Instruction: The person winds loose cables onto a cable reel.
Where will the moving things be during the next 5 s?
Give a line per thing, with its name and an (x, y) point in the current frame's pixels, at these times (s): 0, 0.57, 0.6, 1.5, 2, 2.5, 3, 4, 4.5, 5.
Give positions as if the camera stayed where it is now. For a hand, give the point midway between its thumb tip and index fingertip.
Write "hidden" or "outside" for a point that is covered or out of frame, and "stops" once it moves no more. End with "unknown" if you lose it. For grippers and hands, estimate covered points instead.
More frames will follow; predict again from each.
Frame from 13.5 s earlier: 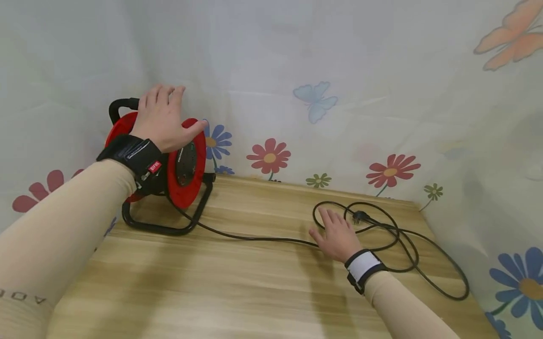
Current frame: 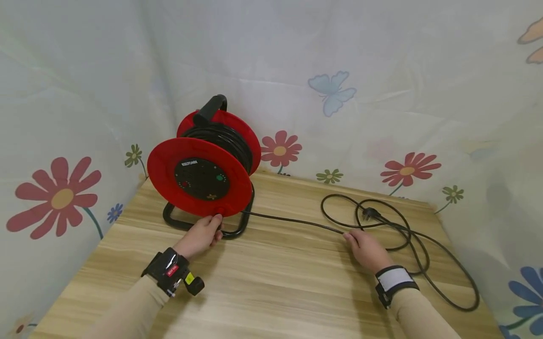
left hand: (228, 221) (221, 221) (220, 221) (214, 219) (206, 217) (199, 213) (191, 209) (181, 202) (170, 192) (165, 183)
right hand: (347, 237) (350, 241) (350, 241) (346, 240) (342, 240) (338, 240) (356, 246) (356, 242) (345, 240) (333, 239)

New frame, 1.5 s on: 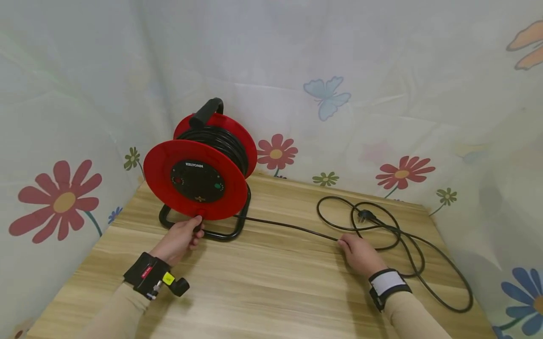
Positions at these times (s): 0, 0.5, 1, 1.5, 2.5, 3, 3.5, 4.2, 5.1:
black power cable with plug: (378, 237) (377, 237) (374, 237) (376, 240) (378, 240) (374, 238) (367, 237) (359, 237) (351, 234)
left hand: (209, 221) (202, 219) (195, 215) (188, 210) (178, 204) (167, 194) (161, 185) (161, 173) (169, 163)
right hand: (341, 242) (336, 242) (332, 241) (350, 247) (350, 244) (339, 242) (328, 241) (316, 238) (303, 236)

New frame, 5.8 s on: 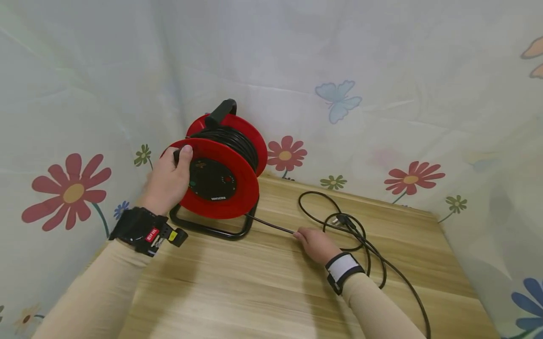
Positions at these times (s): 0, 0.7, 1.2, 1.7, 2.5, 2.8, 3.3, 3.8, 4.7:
black power cable with plug: (350, 236) (342, 235) (335, 235) (342, 235) (366, 236) (370, 241) (382, 242) (384, 247) (380, 238)
left hand: (196, 153) (210, 156) (220, 161) (226, 163) (226, 163) (225, 163) (229, 164) stops
right hand: (300, 236) (292, 234) (284, 233) (305, 239) (375, 246) (377, 253) (385, 248) (357, 258) (381, 238)

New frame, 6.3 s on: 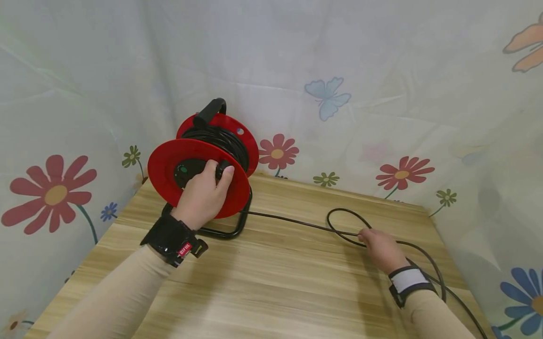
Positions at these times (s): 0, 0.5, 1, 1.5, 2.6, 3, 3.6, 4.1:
left hand: (234, 174) (240, 183) (245, 189) (247, 201) (240, 216) (236, 220) (227, 223) (216, 225)
right hand: (360, 236) (353, 236) (347, 236) (337, 234) (318, 231) (312, 229) (300, 228) (289, 227)

